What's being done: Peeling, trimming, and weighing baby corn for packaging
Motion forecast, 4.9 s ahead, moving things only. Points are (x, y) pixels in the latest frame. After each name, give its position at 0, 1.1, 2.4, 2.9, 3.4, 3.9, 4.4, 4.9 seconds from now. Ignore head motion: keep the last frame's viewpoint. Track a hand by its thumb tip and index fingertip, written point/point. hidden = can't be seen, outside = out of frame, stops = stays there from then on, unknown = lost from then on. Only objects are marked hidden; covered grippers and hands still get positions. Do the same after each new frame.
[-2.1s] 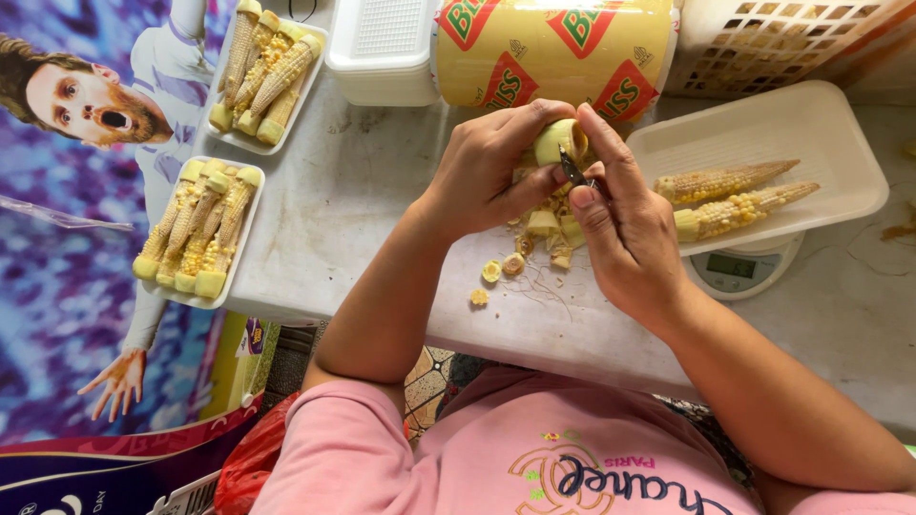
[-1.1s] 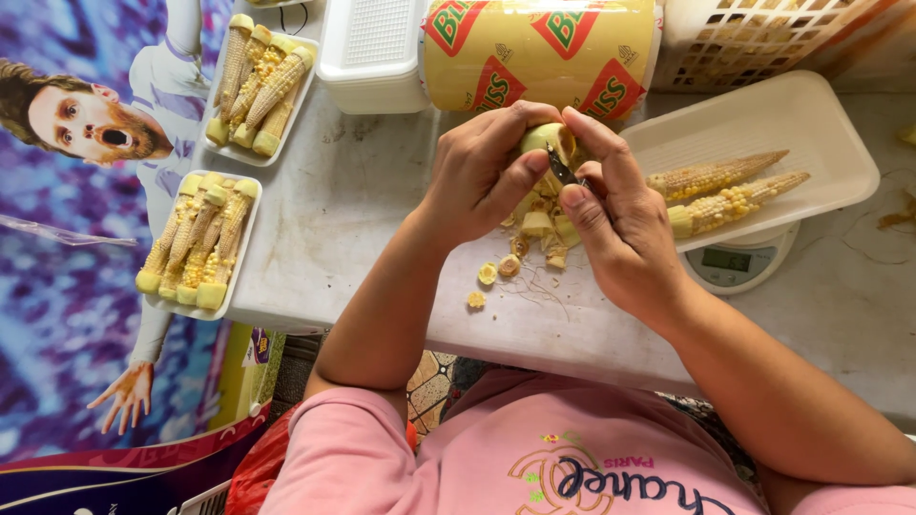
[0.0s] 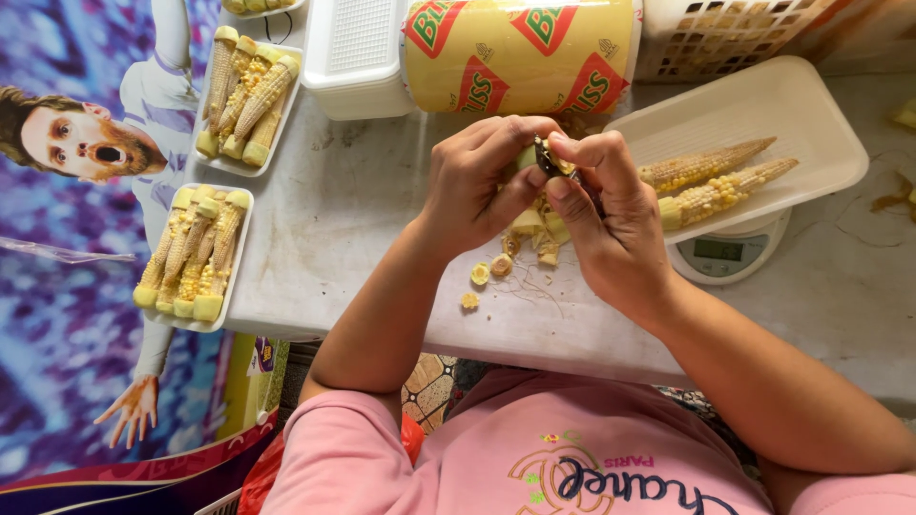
baby corn cob with thick pale green base: (532, 157) (521, 158) (524, 180) (506, 162) (450, 125) (493, 123) (551, 120) (521, 155)
utility knife with green slider: (552, 163) (564, 176) (571, 189) (589, 218) (513, 251) stops
left hand: (548, 171)/(562, 128) (525, 172)/(543, 121) (522, 175)/(538, 175) (480, 156)/(528, 149) (419, 67)/(480, 58) (457, 83)/(501, 81) (473, 92)/(518, 64) (494, 121)/(501, 78)
right hand: (565, 184)/(558, 149) (554, 185)/(542, 124) (550, 196)/(548, 159) (585, 160)/(571, 118) (513, 222)/(514, 168) (520, 198)/(529, 162) (563, 153)/(536, 156) (547, 176)/(526, 172)

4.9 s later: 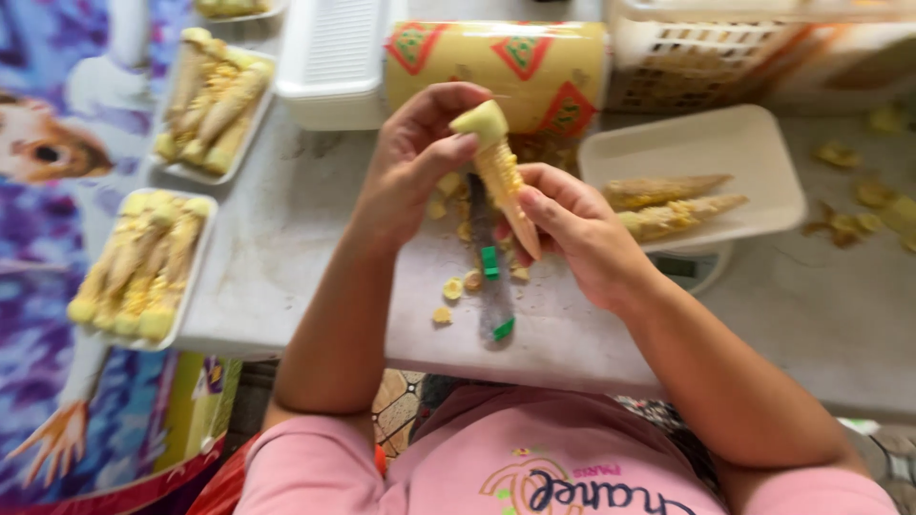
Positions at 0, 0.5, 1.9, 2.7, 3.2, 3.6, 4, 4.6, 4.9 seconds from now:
baby corn cob with thick pale green base: (499, 172) (518, 189) (657, 150) stops
left hand: (474, 138)/(481, 97) (520, 200)/(522, 151) (582, 244)/(596, 219) (581, 237)/(594, 210) (505, 155)/(490, 79) (518, 166)/(524, 152) (526, 158)/(535, 151) (533, 165)/(539, 162) (514, 158)/(522, 151)
right hand: (524, 192)/(502, 188) (538, 213)/(522, 181) (693, 140)/(659, 114) (784, 170)/(775, 130) (825, 91)/(837, 69) outside outside outside outside

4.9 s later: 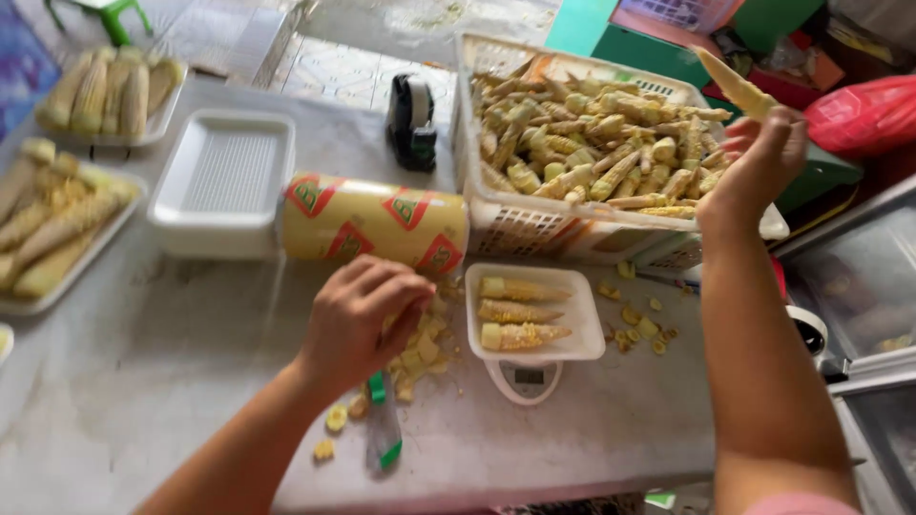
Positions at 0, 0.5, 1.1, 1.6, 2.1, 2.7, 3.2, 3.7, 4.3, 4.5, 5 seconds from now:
small slender baby corn cob: (739, 89) (378, 242) (403, 253) (437, 280) (420, 272) (419, 267) (420, 272) (414, 272) (412, 275) (411, 265) (414, 252)
left hand: (423, 296)/(428, 291) (397, 293)/(375, 233) (413, 283)/(404, 277) (438, 315)/(431, 305) (417, 296)/(398, 284) (415, 287)/(394, 273) (410, 295)/(397, 280) (404, 294)/(392, 288) (414, 293)/(393, 275) (409, 289)/(394, 279) (398, 276)/(407, 282)
right hand: (778, 119)/(754, 126) (435, 256)/(407, 275) (452, 259)/(462, 205) (457, 240)/(465, 242) (455, 255)/(453, 225) (496, 208)/(494, 243) (446, 267)/(437, 229) (473, 233)/(472, 245) (449, 265)/(443, 245) (461, 241)/(465, 250) (452, 245)/(451, 221)

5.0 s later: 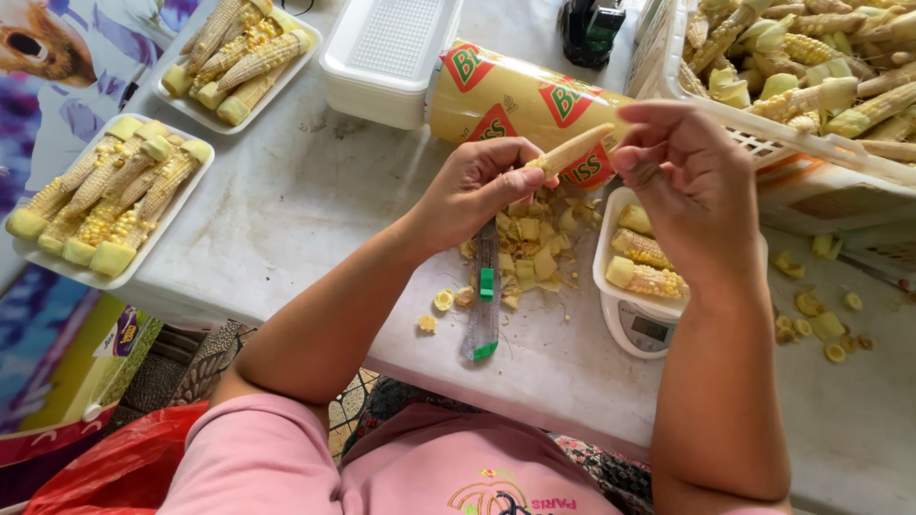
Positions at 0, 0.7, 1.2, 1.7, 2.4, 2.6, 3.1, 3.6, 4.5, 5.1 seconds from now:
small slender baby corn cob: (567, 152) (538, 137) (558, 159) (564, 178) (674, 200) (666, 205) (655, 203) (652, 210) stops
left hand: (541, 175)/(548, 185) (516, 146)/(542, 178) (552, 189)/(526, 197) (517, 157)/(557, 196) (596, 291)/(600, 256) (599, 309)/(609, 266) (599, 305)/(615, 266) (597, 301)/(610, 264) (596, 296)/(613, 261) (560, 211)/(567, 215)
right hand: (615, 152)/(622, 122) (603, 155)/(632, 147) (569, 186)/(564, 144) (572, 173)/(583, 165) (680, 209)/(691, 201) (673, 209)/(680, 204) (662, 211)/(668, 204) (666, 218)/(667, 211) (762, 220)/(764, 215) (879, 244)/(878, 262)

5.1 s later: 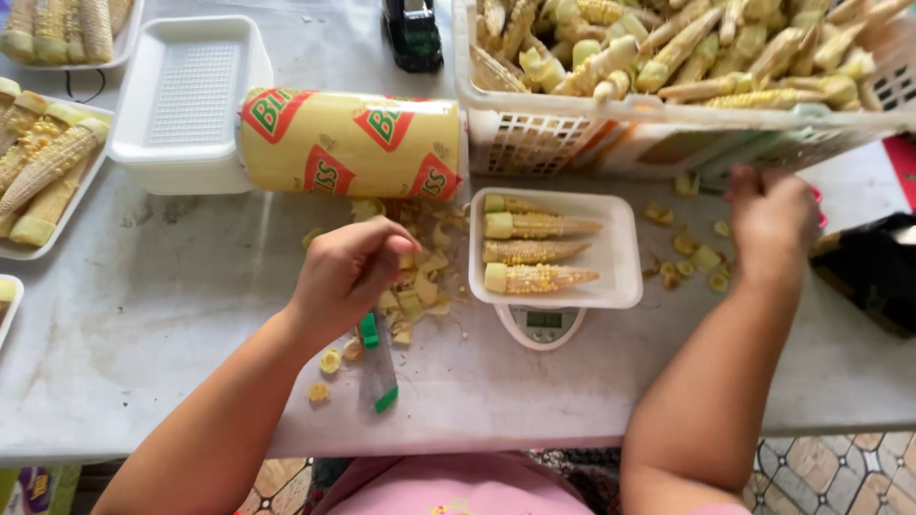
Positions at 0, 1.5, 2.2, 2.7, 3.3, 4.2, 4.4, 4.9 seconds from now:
long thick baby corn cob: hidden outside (405, 197) (561, 46) (547, 48) hidden hidden hidden
baby corn cob with ragged husk base: hidden hidden hidden hidden hidden (382, 236) (382, 215) (375, 235)
left hand: (403, 248)/(414, 249) (367, 217)/(370, 207) (354, 215)/(399, 219) (382, 228)/(399, 219) (388, 223)/(398, 219) (340, 219)/(350, 188) (384, 246)/(373, 188) (381, 241)/(362, 184)
right hand: (730, 174)/(736, 189) outside (400, 238)/(420, 223) (595, 44)/outside outside (388, 214)/(391, 184) (383, 209)/(386, 196) (375, 206)/(384, 211)

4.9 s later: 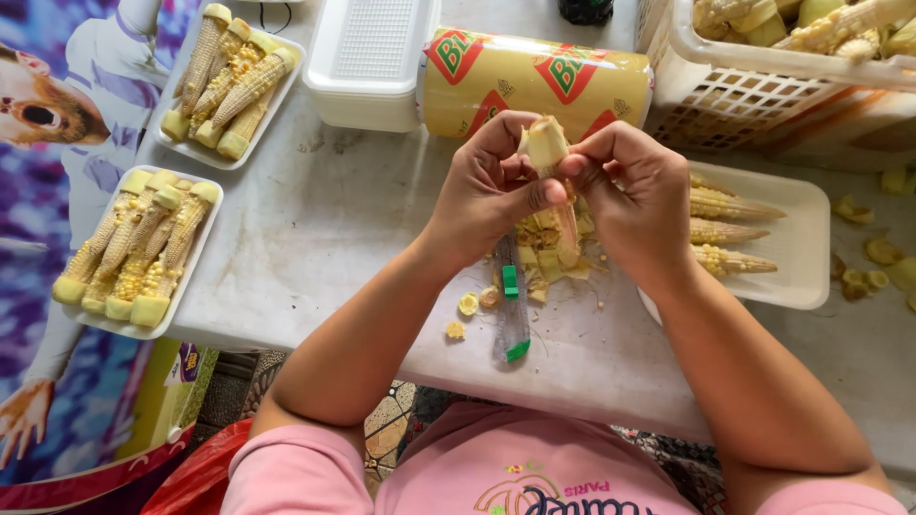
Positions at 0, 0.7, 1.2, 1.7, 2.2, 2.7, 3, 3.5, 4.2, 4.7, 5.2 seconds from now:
baby corn cob with ragged husk base: (555, 183) (545, 166) (550, 167) (559, 185) (555, 176) (562, 175) (542, 162) (546, 170) (561, 185) (545, 166) (546, 161)
left hand: (569, 188)/(555, 128) (537, 161)/(535, 115) (537, 162)/(532, 113) (551, 179)/(547, 138) (551, 180)/(534, 135) (556, 174)/(539, 132) (536, 157)/(520, 122) (530, 154)/(524, 125) (562, 192)/(553, 152) (522, 153)/(536, 86) (518, 157)/(530, 103)
right hand: (559, 153)/(565, 159) (564, 158)/(564, 139) (577, 145)/(571, 143) (581, 149)/(578, 165) (604, 130)/(612, 162) (606, 134)/(604, 146) (563, 161)/(574, 165) (554, 173)/(566, 172) (581, 156)/(588, 170) (593, 147)/(573, 148) (560, 167)/(564, 153)

